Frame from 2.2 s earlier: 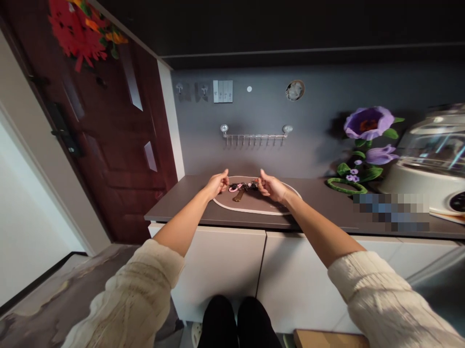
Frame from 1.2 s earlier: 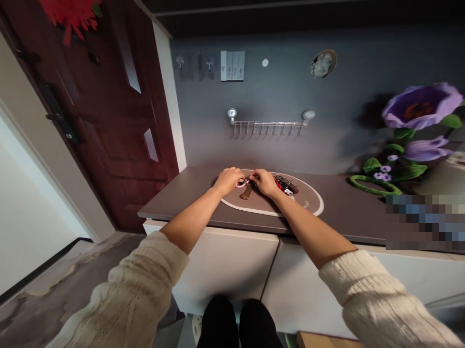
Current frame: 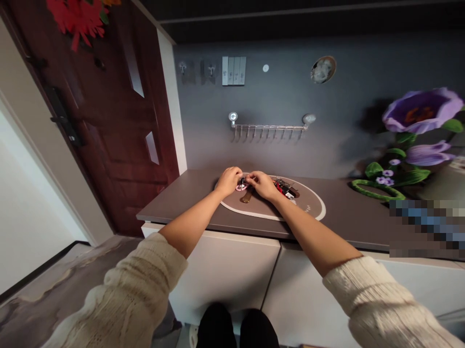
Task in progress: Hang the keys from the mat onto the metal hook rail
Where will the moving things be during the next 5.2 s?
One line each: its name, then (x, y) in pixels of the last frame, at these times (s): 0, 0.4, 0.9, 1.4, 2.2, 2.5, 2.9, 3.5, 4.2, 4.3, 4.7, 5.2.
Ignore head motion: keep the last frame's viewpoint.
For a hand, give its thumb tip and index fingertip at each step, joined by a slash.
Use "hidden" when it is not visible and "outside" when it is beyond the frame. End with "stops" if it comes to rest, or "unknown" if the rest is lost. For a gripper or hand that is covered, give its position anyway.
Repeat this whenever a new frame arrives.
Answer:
small black-headed key: (243, 182) (243, 178) (245, 174) (238, 146) stops
keychain with pink loop: (240, 187) (240, 187) (240, 187) (240, 187) (240, 187) (240, 187) (240, 187) (240, 187) (247, 184) (247, 184) (245, 178) (243, 172)
left hand: (240, 173)/(242, 176) (240, 171)/(242, 173) (241, 168)/(242, 171) (227, 165)/(228, 172) (228, 165)/(230, 172) (228, 165)/(230, 172) (232, 166)/(233, 172) (245, 181)/(245, 180) (245, 183)/(245, 187) (244, 182)/(245, 186) (241, 173)/(241, 177) (238, 165)/(240, 169)
right hand: (248, 179)/(247, 181) (247, 175)/(247, 177) (250, 168)/(250, 171) (243, 141)/(242, 143) (240, 138)/(238, 139) (241, 140)/(239, 141) (248, 139)/(245, 140) (257, 175)/(254, 175) (257, 180)/(253, 179) (257, 180)/(253, 179) (257, 178)/(254, 178) (256, 172)/(253, 170)

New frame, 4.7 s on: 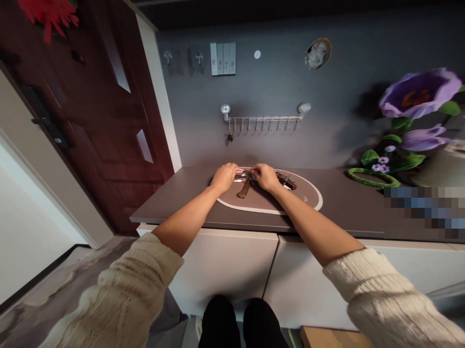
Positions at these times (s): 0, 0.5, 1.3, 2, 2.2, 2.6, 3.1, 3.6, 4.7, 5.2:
keychain with pink loop: (240, 173) (238, 166) (236, 162) (245, 177) (247, 178) (245, 178) (237, 172) (240, 161) (232, 143) (232, 145)
left hand: (237, 168)/(238, 172) (233, 160)/(235, 164) (230, 155)/(232, 159) (237, 166)/(238, 168) (244, 163)/(244, 164) (245, 162)/(245, 163) (240, 159)/(240, 161) (232, 158)/(234, 160) (227, 162)/(231, 165) (227, 163)/(231, 165)
right hand: (253, 172)/(250, 172) (252, 166)/(249, 164) (248, 164)/(247, 165) (254, 155)/(252, 159) (252, 156)/(249, 158) (248, 156)/(248, 157) (246, 161)/(245, 163) (248, 147)/(248, 150) (242, 129)/(238, 134) unknown

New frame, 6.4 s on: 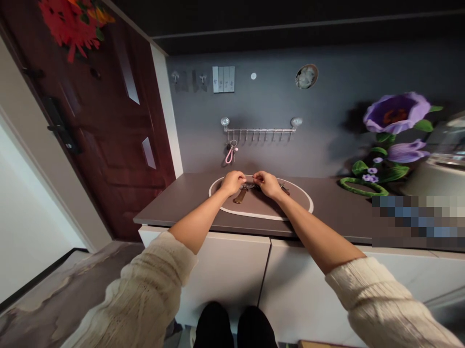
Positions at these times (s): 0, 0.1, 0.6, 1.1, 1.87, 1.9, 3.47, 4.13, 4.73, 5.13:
keys with brown strap: (240, 195) (240, 195) (241, 196) (238, 197) (237, 194) (237, 194) (241, 185) (238, 165) (236, 151) (235, 153)
left hand: (245, 180)/(246, 181) (246, 181)/(247, 183) (248, 186)/(248, 189) (246, 189)/(247, 192) (246, 179)/(246, 182) (246, 178)/(246, 181) (248, 169)/(246, 169) (232, 165)/(235, 168) stops
right hand: (255, 180)/(252, 178) (256, 181)/(252, 180) (256, 182)/(252, 180) (255, 182)/(251, 181) (255, 182)/(251, 181) (255, 182)/(251, 181) (253, 166)/(254, 169) unknown

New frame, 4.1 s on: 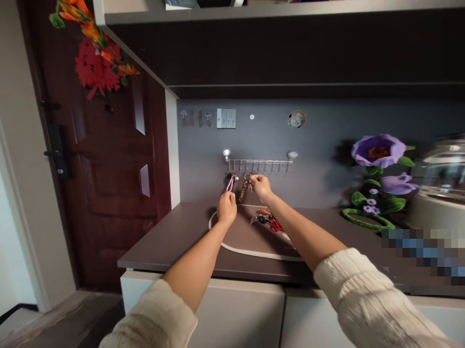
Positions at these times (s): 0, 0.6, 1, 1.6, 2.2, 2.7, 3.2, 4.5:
keys with brown strap: (240, 195) (237, 181) (236, 182) (237, 186) stops
silver keys on ring: (255, 219) (255, 219) (255, 219) (255, 219) (255, 219) (255, 219) (255, 215) (255, 205)
left hand: (232, 194)/(236, 197) (233, 196)/(236, 198) (233, 196)/(236, 198) (234, 197)/(238, 199) (249, 205)/(250, 206) (253, 215)/(253, 217) (251, 211)/(253, 213) (251, 202)/(252, 202)

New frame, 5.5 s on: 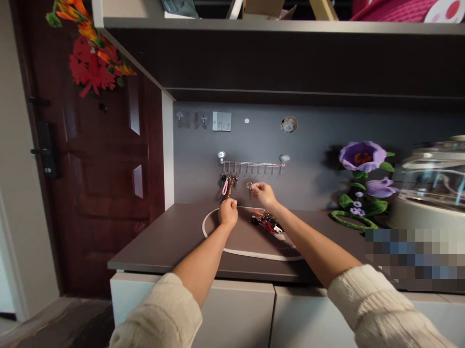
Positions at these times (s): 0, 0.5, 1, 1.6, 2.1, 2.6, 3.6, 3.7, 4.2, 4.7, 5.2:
silver keys on ring: (250, 189) (242, 177) (239, 179) stops
left hand: (235, 202)/(237, 205) (232, 200)/(236, 203) (233, 200)/(236, 203) (233, 200)/(236, 203) (237, 202)/(239, 205) (248, 215)/(251, 214) (248, 216)/(251, 217) (248, 214)/(250, 215) (246, 207)/(247, 208) stops
right hand: (251, 186)/(251, 189) (243, 172)/(242, 174) (242, 174)/(241, 174) (243, 177)/(242, 178) (248, 179)/(246, 182) (256, 203)/(254, 205) (256, 216)/(252, 216) (256, 216)/(252, 215) (252, 211)/(251, 211) (252, 209)/(252, 211) (254, 207)/(255, 209)

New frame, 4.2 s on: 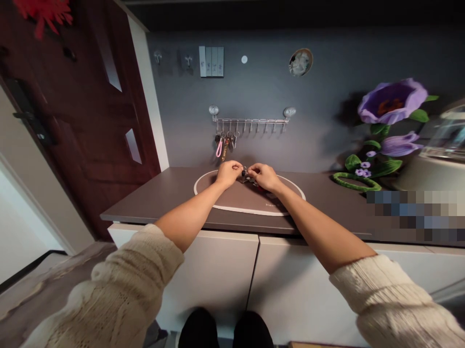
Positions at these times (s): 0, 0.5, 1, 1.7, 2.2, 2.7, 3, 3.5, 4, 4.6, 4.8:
small black-headed key: (244, 174) (246, 172) (247, 171) (249, 148) (245, 133) (245, 136) stops
left hand: (241, 168)/(243, 169) (243, 168)/(244, 168) (244, 167)/(246, 168) (237, 165)/(240, 169) (238, 166)/(241, 169) (238, 166)/(241, 169) (238, 167)/(241, 170) (238, 167)/(241, 170) (241, 170)/(242, 172) (245, 177)/(247, 177) (246, 177)/(249, 178)
right hand: (248, 171)/(247, 172) (248, 170)/(248, 172) (250, 167)/(251, 169) (253, 147)/(253, 148) (249, 133)/(247, 133) (248, 132)/(246, 133) (247, 135)/(246, 136) (249, 139)/(247, 140) (256, 146)/(254, 147) (257, 174)/(255, 175) (257, 175)/(254, 177)

